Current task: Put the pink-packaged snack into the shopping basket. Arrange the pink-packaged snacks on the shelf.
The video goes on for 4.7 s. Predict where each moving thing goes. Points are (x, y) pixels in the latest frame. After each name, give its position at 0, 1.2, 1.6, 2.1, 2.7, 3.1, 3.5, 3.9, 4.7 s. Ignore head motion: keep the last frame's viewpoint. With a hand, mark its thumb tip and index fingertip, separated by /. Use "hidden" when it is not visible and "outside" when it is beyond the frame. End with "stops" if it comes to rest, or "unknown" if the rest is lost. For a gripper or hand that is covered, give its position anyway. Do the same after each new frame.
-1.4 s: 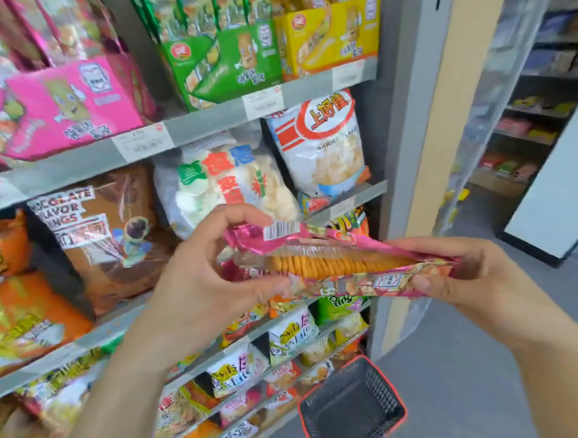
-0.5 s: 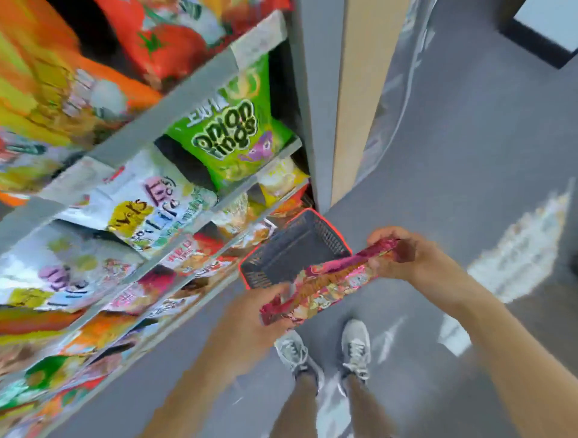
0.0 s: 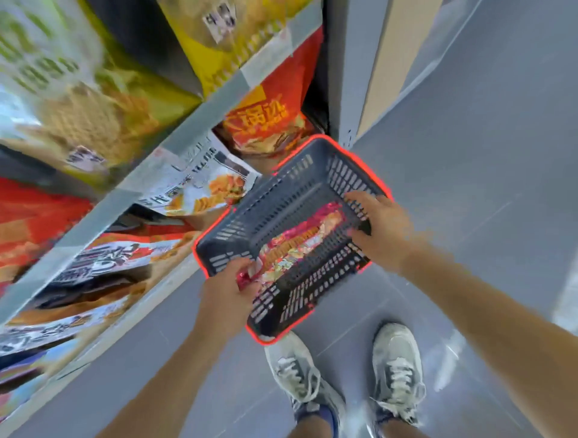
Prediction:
left hand: (256, 285)/(258, 267) (188, 312)/(205, 305) unknown
right hand: (350, 230)/(348, 195) (438, 273)/(404, 244) unknown

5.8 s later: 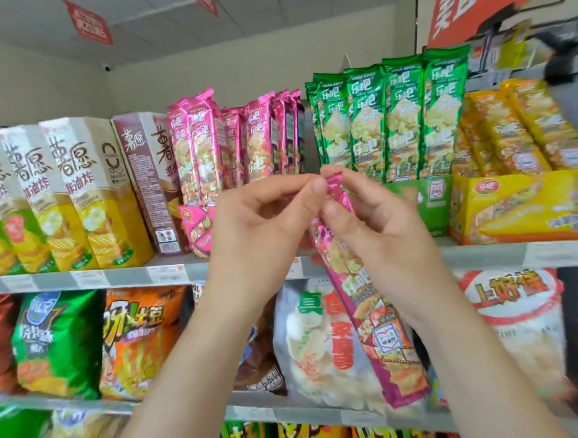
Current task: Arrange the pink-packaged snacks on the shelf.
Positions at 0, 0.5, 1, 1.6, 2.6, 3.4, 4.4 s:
pink snack packet: (366, 289) (372, 297) (420, 312) (380, 318) (373, 321) (354, 353) (331, 292)
left hand: (325, 180)/(331, 176) (288, 193)/(307, 217) (403, 256)/(340, 219) (394, 291)/(359, 269) (388, 347)/(379, 310) (345, 319)/(343, 302) (303, 202)/(303, 182)
right hand: (320, 203)/(312, 170) (392, 337)/(364, 322) (463, 356)/(416, 333) (447, 399)/(403, 364) (462, 410)/(434, 359) outside/(459, 406) (376, 412)/(402, 413)

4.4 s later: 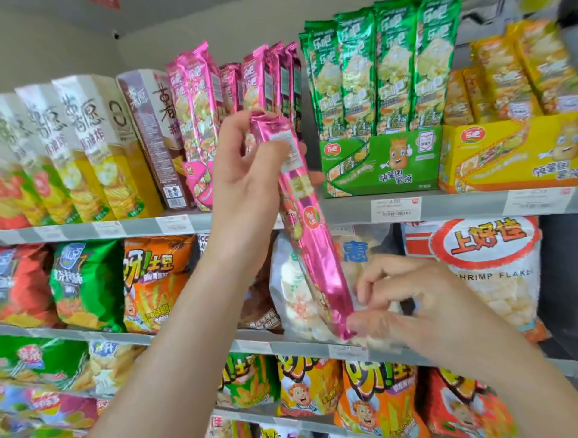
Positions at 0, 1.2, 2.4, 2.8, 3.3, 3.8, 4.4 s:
pink snack packet: (305, 224) (291, 1) hidden hidden hidden hidden hidden
pink snack packet: hidden hidden (273, 113) (291, 23) (356, 138) (363, 251) (375, 269)
left hand: (284, 145)/(282, 124) (255, 83)/(235, 14) (243, 60)/(241, 47) (242, 60)/(226, 38) (247, 50)/(245, 23) (327, 162)/(334, 159) (349, 198)/(347, 200)
right hand: (339, 320)/(365, 326) outside (261, 72)/(262, 56) outside (339, 41)/(340, 16) (337, 217)/(342, 180) (365, 297)/(356, 261)

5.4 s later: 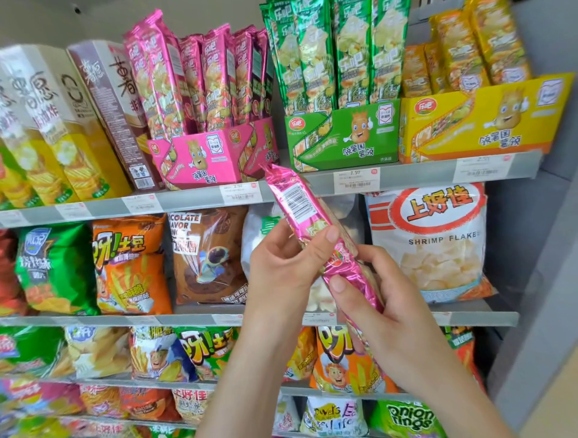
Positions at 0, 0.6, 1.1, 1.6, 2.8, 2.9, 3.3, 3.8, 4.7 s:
pink snack packet: (327, 253) (300, 243) (297, 253) (293, 233) (307, 213) (305, 210) (277, 197) (277, 141) outside
left hand: (341, 237)/(333, 221) (301, 217)/(296, 203) (320, 249)/(317, 232) (345, 250)/(334, 249) (327, 241)/(319, 223) (325, 233)/(303, 212) (295, 224)/(271, 193) (291, 184)/(282, 128) (244, 39)/(230, 27)
right hand: (336, 285)/(331, 260) (343, 291)/(323, 293) (365, 268)/(314, 288) (318, 301)/(329, 273) (314, 316)/(362, 312) (309, 312)/(357, 318) (319, 285)/(315, 291) (263, 116)/outside outside

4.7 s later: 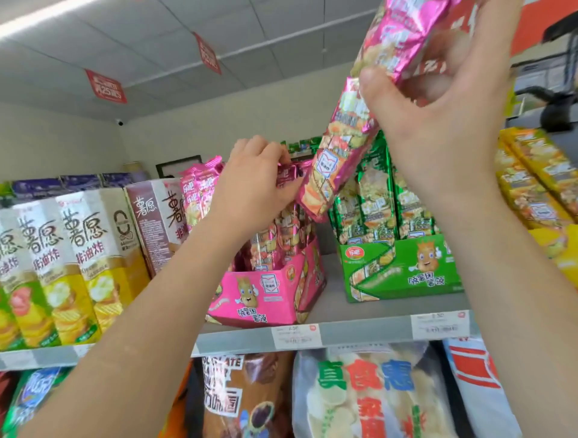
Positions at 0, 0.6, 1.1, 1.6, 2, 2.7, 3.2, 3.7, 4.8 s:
pink snack packet: (366, 95) (280, 199) (285, 219) hidden hidden hidden hidden hidden hidden
pink snack packet: hidden hidden hidden (293, 210) (346, 65) (397, 304) (434, 401) outside outside
left hand: (298, 175)/(282, 163) (275, 173)/(259, 99) (282, 167)/(267, 172) (274, 165)/(273, 150) (267, 157)/(275, 153) (344, 177)/(354, 209) (340, 256)/(353, 267) (441, 323)/(439, 312) (482, 365)/(445, 337)
right hand: (369, 60)/(436, 14) (266, 127)/(281, 123) (286, 122)/(280, 135) (292, 157)/(277, 158) outside (382, 189)/(378, 171) (436, 378)/(411, 350) outside/(429, 408) outside

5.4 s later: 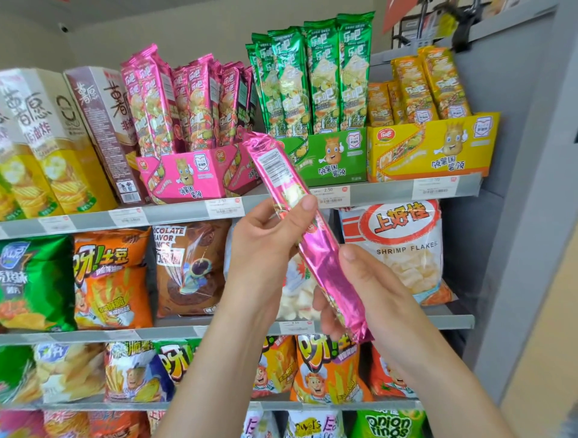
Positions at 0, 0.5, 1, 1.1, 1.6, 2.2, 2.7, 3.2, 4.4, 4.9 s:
pink snack packet: (309, 237) (305, 204) (284, 191) (290, 198) (298, 202) (281, 219) (266, 217) (298, 234) (234, 40) (209, 81)
left hand: (316, 202)/(313, 203) (341, 228)/(330, 219) (322, 223)/(312, 211) (327, 228)/(319, 217) (350, 260)/(337, 240) (322, 255)/(311, 236) (314, 248)/(303, 241) (294, 266)/(316, 244) (218, 100)/(209, 36) (187, 88)/(159, 22)
right hand: (340, 246)/(312, 263) (350, 249)/(323, 258) (341, 276)/(324, 262) (341, 275)/(327, 259) (335, 282)/(335, 257) (324, 297)/(331, 268) (335, 300)/(327, 297) (307, 215)/(332, 156) outside (193, 55)/(207, 14)

